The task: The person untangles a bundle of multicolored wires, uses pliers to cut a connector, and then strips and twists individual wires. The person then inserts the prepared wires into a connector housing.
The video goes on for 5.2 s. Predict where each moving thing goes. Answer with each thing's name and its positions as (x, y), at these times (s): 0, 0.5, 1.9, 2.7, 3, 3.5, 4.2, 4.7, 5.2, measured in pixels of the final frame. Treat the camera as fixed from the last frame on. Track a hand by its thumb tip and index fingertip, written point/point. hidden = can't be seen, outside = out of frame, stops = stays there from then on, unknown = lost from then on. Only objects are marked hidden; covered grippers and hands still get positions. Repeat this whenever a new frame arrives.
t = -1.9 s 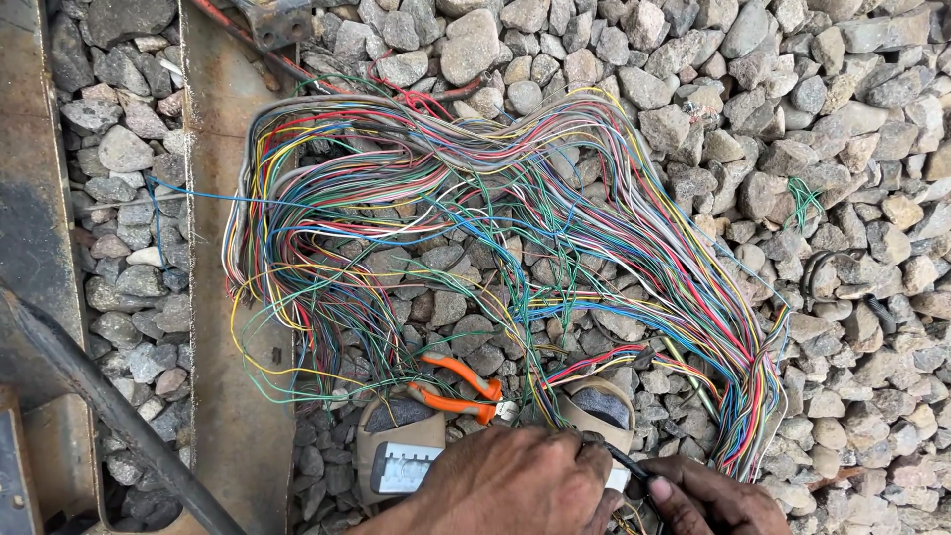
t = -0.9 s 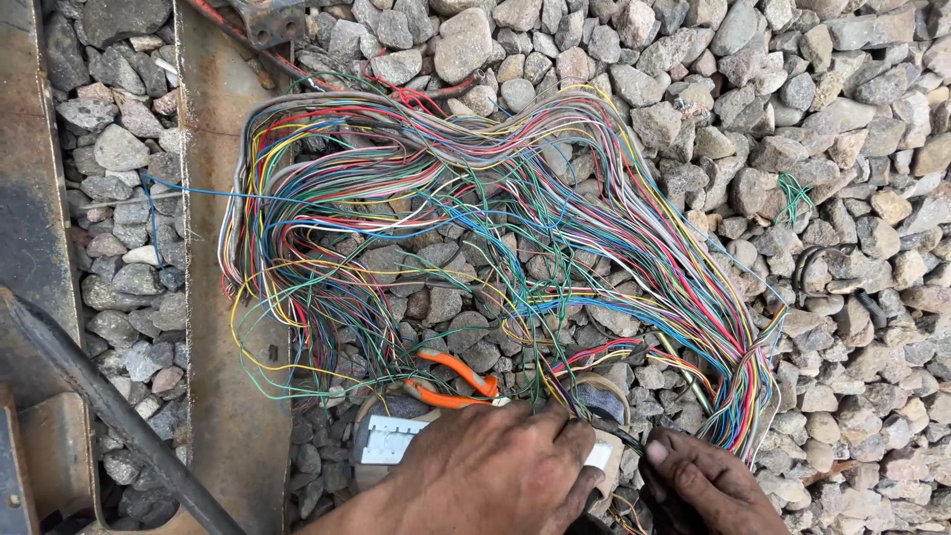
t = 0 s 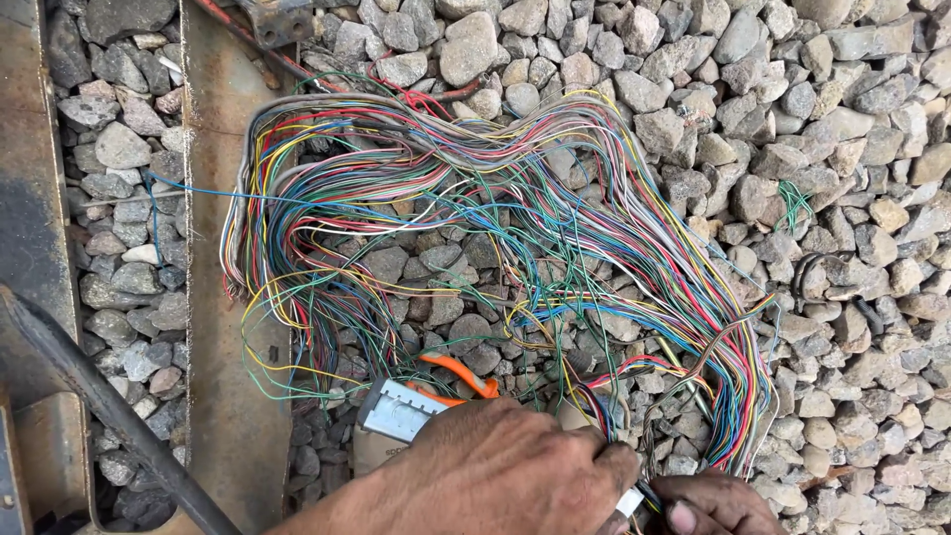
gray utility knife: (490, 449) (491, 447) (514, 362) (543, 419) (556, 426) (540, 401) (536, 400) (552, 419) (510, 423)
left hand: (612, 517)/(591, 469) (611, 501)/(583, 457) (516, 370)/(553, 329) (601, 441)/(594, 444) (602, 452)/(594, 446) (602, 422)/(596, 404) (590, 415)/(578, 394) (613, 452)/(595, 418) (562, 417)/(548, 446)
right hand: (675, 508)/(652, 500) (678, 512)/(656, 500) (676, 482)/(650, 467) (616, 463)/(562, 411) (613, 473)/(559, 410) (646, 444)/(622, 477) (622, 451)/(593, 443) (634, 445)/(623, 445) (645, 435)/(619, 451)

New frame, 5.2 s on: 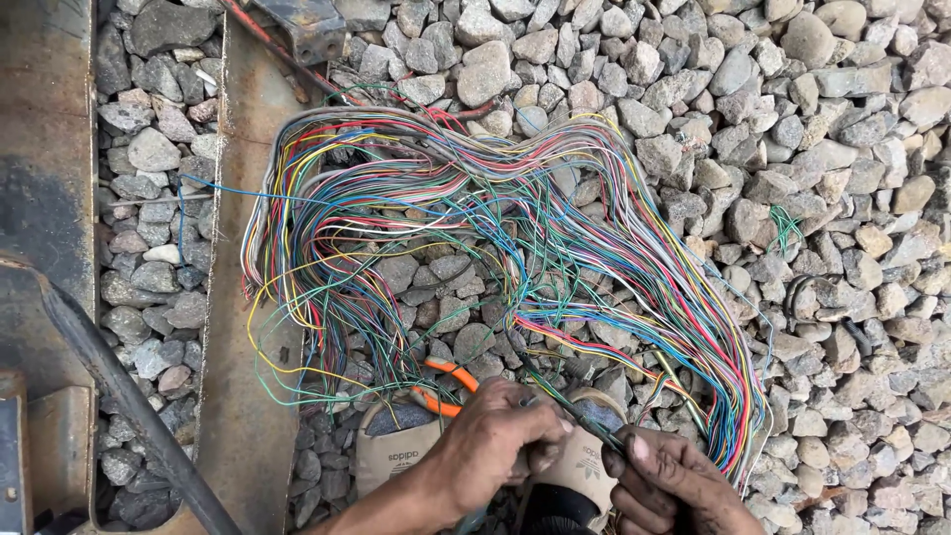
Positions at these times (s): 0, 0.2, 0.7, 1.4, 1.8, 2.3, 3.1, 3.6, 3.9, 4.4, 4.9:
bundle of multicolored wires: (532, 224) (536, 221) (521, 221) (537, 214) (530, 209) (530, 212) (475, 196) hidden (517, 216) (532, 226) (529, 226)
gray utility knife: (513, 431) (507, 404) (536, 426) (536, 437) (491, 407) (502, 412) (528, 421) (485, 414) (461, 383) (394, 386) (411, 395)
left hand: (563, 426)/(548, 454) (542, 416)/(517, 439) (590, 445)/(574, 442) (577, 451)/(602, 415) (528, 407)/(510, 392) (518, 429)/(513, 393) (586, 424)/(581, 405) (579, 448)/(556, 408) (528, 372)/(498, 336) (472, 387)/(460, 338) (484, 393)/(511, 326)
right hand: (641, 447)/(615, 464) (648, 440)/(638, 474) (612, 467)/(613, 446) (632, 473)/(613, 463) (657, 472)/(636, 460) (659, 432)/(639, 433) (631, 436)/(625, 457) unknown

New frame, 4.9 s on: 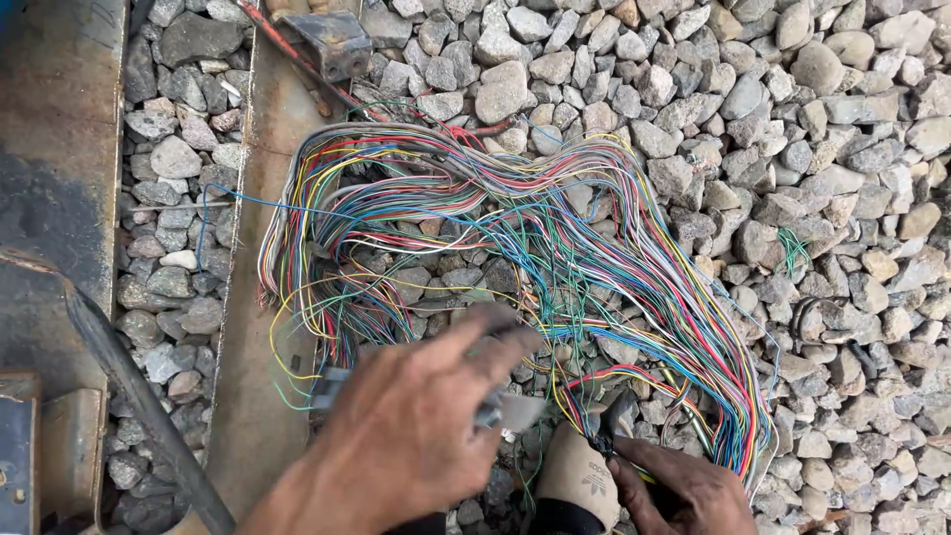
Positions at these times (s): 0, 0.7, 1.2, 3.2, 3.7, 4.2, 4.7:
gray utility knife: (423, 401) (561, 431) (310, 272) (152, 219) (576, 351) (637, 338) (693, 328)
orange-handled pliers: (453, 370) (453, 370) (453, 370) (453, 370) (491, 409) (505, 423) (515, 402)
left hand: (494, 402)/(521, 337) (596, 439)/(575, 431) (346, 221)/(363, 229) (164, 227)/(74, 119) (592, 408)/(581, 347) (491, 439)/(493, 408) (476, 422)/(514, 379)
right hand: (616, 471)/(621, 438) (607, 477)/(616, 461) (594, 497)/(605, 476) unknown

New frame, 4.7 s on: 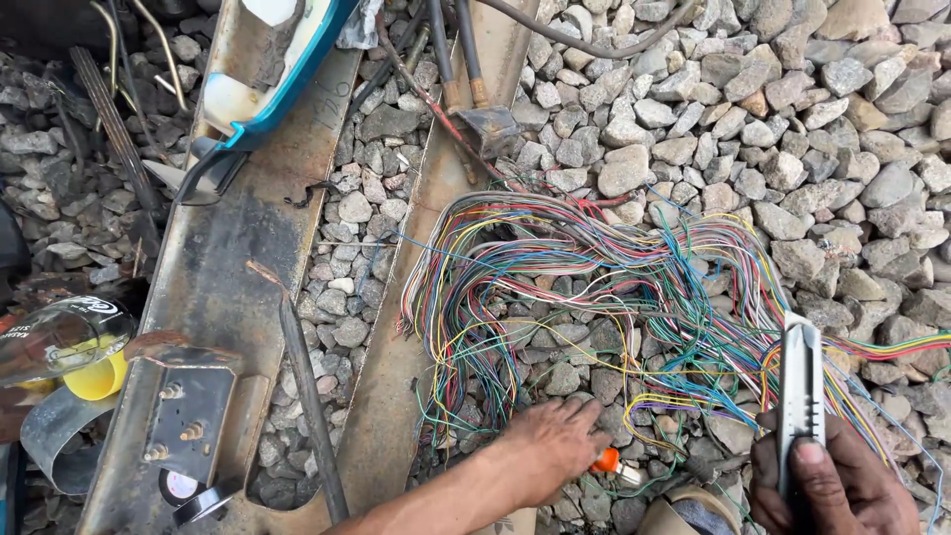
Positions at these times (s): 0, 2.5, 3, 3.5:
bundle of multicolored wires: (654, 294) (728, 300) (726, 293) (712, 299)
right hand: (801, 450)/(779, 420) outside outside outside

